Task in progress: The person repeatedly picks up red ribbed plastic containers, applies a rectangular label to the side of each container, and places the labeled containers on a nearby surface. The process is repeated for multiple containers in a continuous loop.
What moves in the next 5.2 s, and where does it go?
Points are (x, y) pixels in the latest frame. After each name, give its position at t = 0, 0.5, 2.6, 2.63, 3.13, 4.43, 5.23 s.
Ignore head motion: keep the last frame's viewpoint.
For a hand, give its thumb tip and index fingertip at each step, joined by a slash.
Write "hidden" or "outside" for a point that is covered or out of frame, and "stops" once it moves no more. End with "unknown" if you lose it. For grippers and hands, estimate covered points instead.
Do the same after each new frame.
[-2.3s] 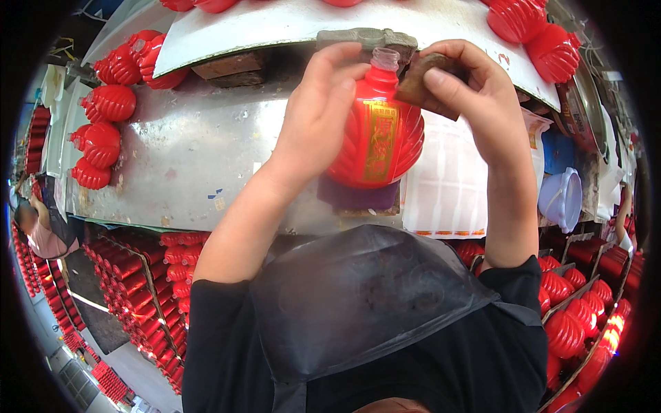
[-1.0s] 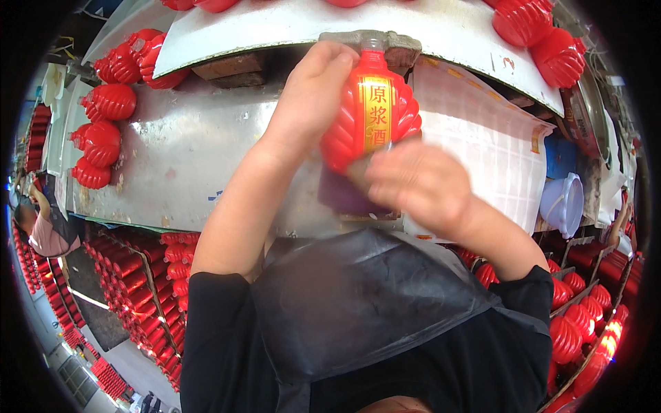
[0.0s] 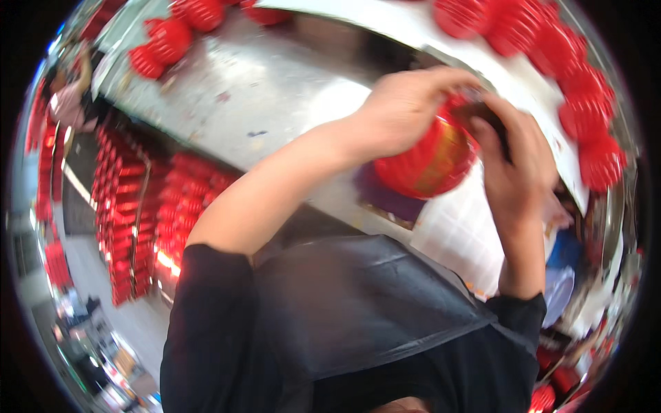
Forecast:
red ribbed bottle: (429, 153) (439, 155) (243, 224) stops
red ribbed bottle: hidden hidden (522, 45) (542, 59) (618, 229) (609, 214) (484, 188)
red ribbed bottle: (265, 10) (265, 10) (265, 10) (265, 10) (272, 4) (248, 52) (335, 68)
red ribbed bottle: outside outside outside outside hidden (203, 91) (271, 102)
brown scraper: (481, 119) (518, 137) (580, 84) (600, 113) hidden hidden (552, 256)
left hand: (447, 89)/(462, 83) (420, 131)/(414, 121) (199, 59)/(201, 53) (209, 38)/(210, 31) outside (239, 29)/(233, 25) (312, 82)/(303, 43)
right hand: (480, 117)/(484, 94) (523, 129)/(529, 108) (573, 38)/(571, 44) (595, 61)/(588, 65) (629, 259)/(622, 267) (618, 227)/(616, 228) (545, 167)/(548, 171)

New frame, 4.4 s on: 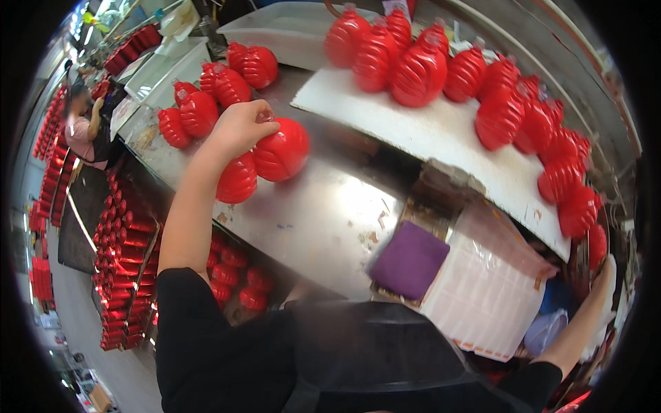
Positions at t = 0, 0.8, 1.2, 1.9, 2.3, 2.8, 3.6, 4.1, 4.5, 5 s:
red ribbed bottle: (597, 246) (474, 269) (436, 234) (426, 228) (425, 226) (423, 223) (434, 231) stops
red ribbed bottle: (281, 150) (357, 176) stops
red ribbed bottle: (236, 178) (302, 202) stops
brown scraper: hidden (532, 306) (482, 253) (484, 309) (500, 309) (496, 310) (482, 310) (468, 292) (455, 277) (459, 276)
gold rectangular label: (540, 279) (540, 279) (540, 279) (540, 279) (531, 273) (493, 309) (485, 255) (442, 233) stops
left hand: (275, 126)/(268, 119) (345, 194)/(342, 162) (433, 233)/(426, 193) (414, 230)/(404, 188) unknown
right hand: (607, 253)/(605, 255) (520, 245)/(524, 246) (475, 198)/(475, 189) (501, 284)/(508, 276) (519, 293)/(522, 279) (478, 333)/(490, 312) (489, 261)/(483, 261) (442, 276)/(440, 252) (453, 231)/(453, 207) (456, 228)/(460, 197)

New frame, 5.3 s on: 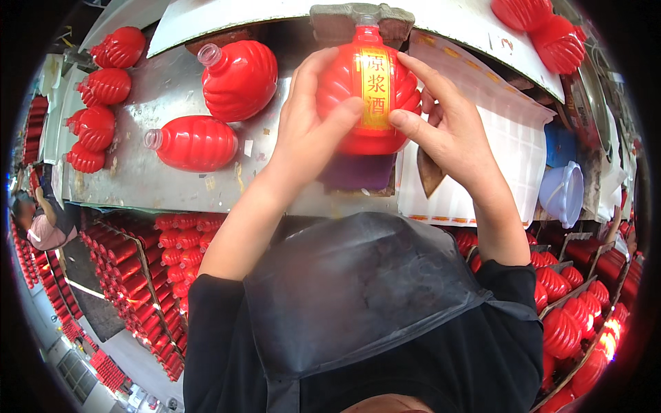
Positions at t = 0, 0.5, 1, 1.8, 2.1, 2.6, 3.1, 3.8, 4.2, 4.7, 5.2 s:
red ribbed bottle: (369, 96) (367, 95) (365, 95) (367, 95) (367, 96) (371, 97) (367, 94) (365, 97) (372, 100) (374, 112) (376, 116)
brown scraper: (430, 172) (421, 171) (443, 159) (430, 143) (429, 141) (444, 95) (367, 129) (396, 110) (380, 25) (380, 44) (402, 61)
gold rectangular label: (376, 89) (374, 90) (375, 91) (375, 90) (377, 87) (373, 89) (374, 87) (375, 88) (375, 90) (381, 109) (385, 126)
left hand: (358, 103)/(333, 56) (364, 110)/(331, 51) (344, 88)/(338, 48) (375, 111)/(331, 41) (377, 117)/(342, 41) (378, 116)/(344, 41) (341, 86)/(328, 47) (342, 91)/(325, 50) (374, 90)/(335, 31) (381, 77)/(351, 38) (377, 76)/(351, 40)
right hand: (393, 114)/(402, 57) (384, 119)/(401, 55) (408, 90)/(403, 51) (399, 81)/(380, 49) (386, 92)/(371, 52) (422, 30)/(407, 19) (392, 141)/(382, 141) (400, 113)/(391, 88) (380, 23)/(369, 1) (387, 39)/(376, 12) (410, 66)/(403, 29)

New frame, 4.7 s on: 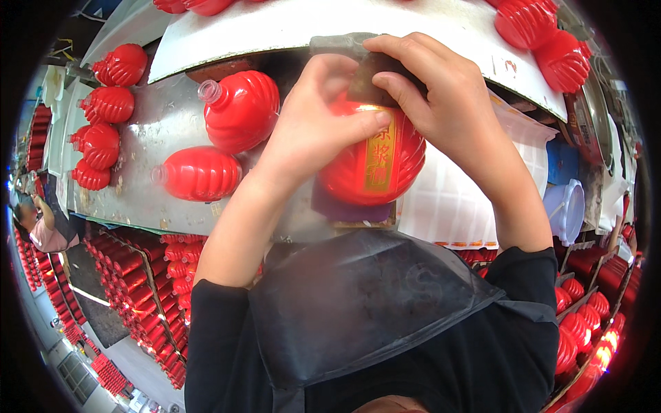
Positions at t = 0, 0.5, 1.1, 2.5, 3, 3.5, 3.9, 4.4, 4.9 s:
red ribbed bottle: (374, 148) (375, 153) (371, 136) (374, 153) (377, 169) (386, 173) (208, 289) (250, 292) (261, 278)
brown scraper: (380, 81) (402, 101) (367, 207) (387, 90) (404, 122) (476, 109) (452, 50) (443, 54) (359, 84)
gold rectangular label: (380, 152) (381, 167) (375, 141) (393, 163) (387, 184) (402, 181) (210, 294) hidden hidden
left hand: (382, 114)/(352, 69) (377, 118)/(351, 74) (358, 77)/(348, 69) (341, 99)/(350, 89) (370, 116)/(382, 88) (410, 144)/(398, 129) (171, 294)/(176, 293) (243, 296)/(246, 298) (258, 284)/(263, 286)
right hand: (388, 75)/(376, 46) (411, 104)/(404, 68) (386, 213)/(379, 211) (401, 91)/(385, 58) (417, 118)/(417, 84) (478, 100)/(483, 69) (469, 36)/(447, 12) (431, 2)/(415, 20) (290, 48)/(299, 24)

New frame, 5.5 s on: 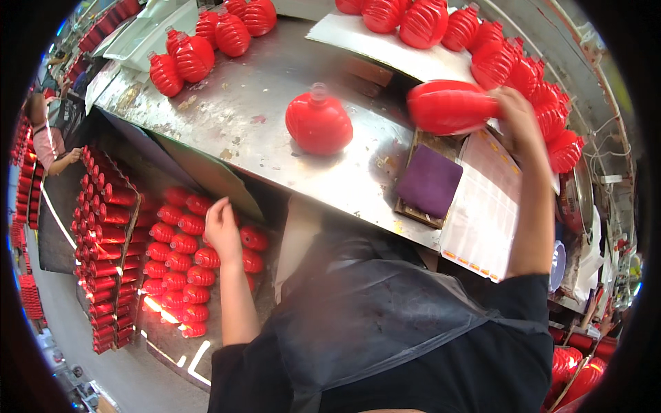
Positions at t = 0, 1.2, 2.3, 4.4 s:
red ribbed bottle: (452, 107) (573, 193) (491, 175) (456, 146)
brown scraper: (506, 134) hidden (527, 200) (491, 275)
white cover sheet: (483, 206) (483, 206) (483, 206) (506, 224)
left hand: (226, 205)/(227, 199) (329, 106)/(302, 75) (471, 194)/(500, 148) (437, 251)/(438, 246)
right hand: (493, 93)/(491, 95) (573, 217)/(575, 220) (508, 148)/(506, 152) (515, 258)/(516, 260)

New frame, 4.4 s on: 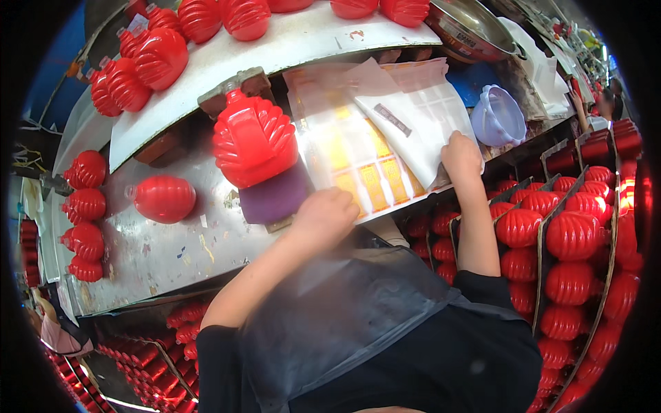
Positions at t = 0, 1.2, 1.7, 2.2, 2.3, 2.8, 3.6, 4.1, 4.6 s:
brown scraper: (442, 178) (420, 173) (419, 170) (447, 156) (456, 154) (393, 150) (412, 136) (454, 132) (517, 122)
white cover sheet: (413, 122) (398, 125) (388, 128) (408, 118) (412, 115) (407, 113) (422, 112) (439, 107) (498, 97)
left hand: (351, 221)/(346, 217) (355, 159)/(376, 133) (352, 169)/(356, 158) (348, 173)/(353, 168) (349, 172)/(353, 167) (338, 120)/(338, 104) (324, 111)/(319, 109) (324, 110)/(314, 114) (327, 99)/(324, 93)
right hand: (454, 141)/(457, 141) (413, 144)/(412, 142) (414, 138)/(413, 135) (455, 117)/(457, 114) (466, 120)/(469, 117) (374, 114)/(390, 97) (413, 98)/(410, 96) (460, 92)/(459, 87) (534, 81)/(535, 65)

